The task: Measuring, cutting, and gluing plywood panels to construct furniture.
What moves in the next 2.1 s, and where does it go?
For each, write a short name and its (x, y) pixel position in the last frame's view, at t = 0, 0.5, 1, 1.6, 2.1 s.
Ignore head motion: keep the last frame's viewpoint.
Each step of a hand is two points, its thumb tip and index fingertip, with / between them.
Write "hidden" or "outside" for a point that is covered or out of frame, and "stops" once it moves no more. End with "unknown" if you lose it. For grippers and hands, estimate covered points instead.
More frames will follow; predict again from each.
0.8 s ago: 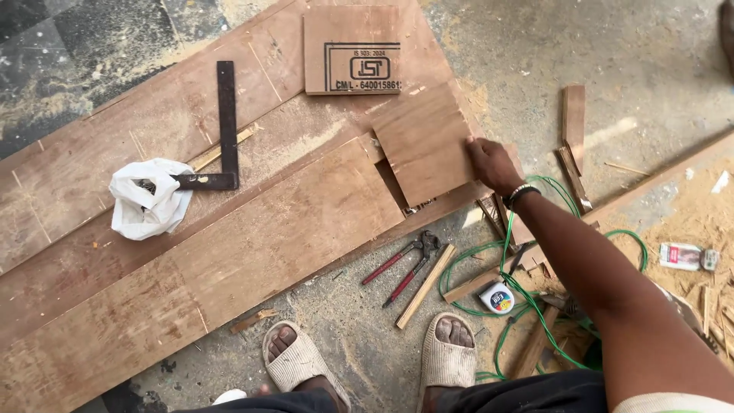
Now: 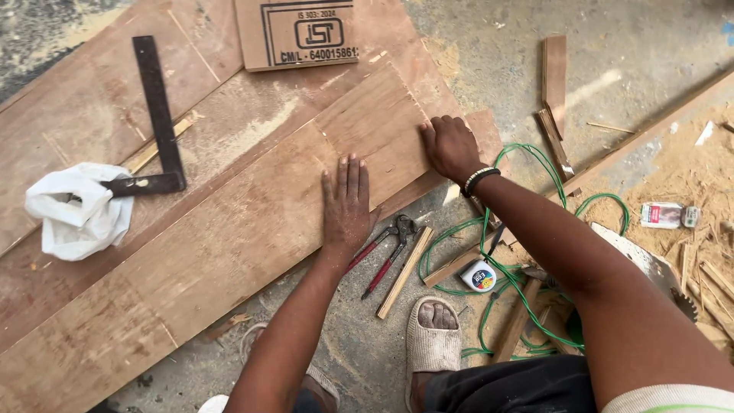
left hand: (389, 211)/(363, 160) (382, 203)/(359, 161) (381, 193)/(352, 152) (345, 143)/(319, 119) (344, 142)/(318, 112)
right hand: (423, 123)/(433, 133) (419, 120)/(430, 131) (417, 124)/(431, 129) (440, 172)/(427, 128) (439, 168)/(423, 128)

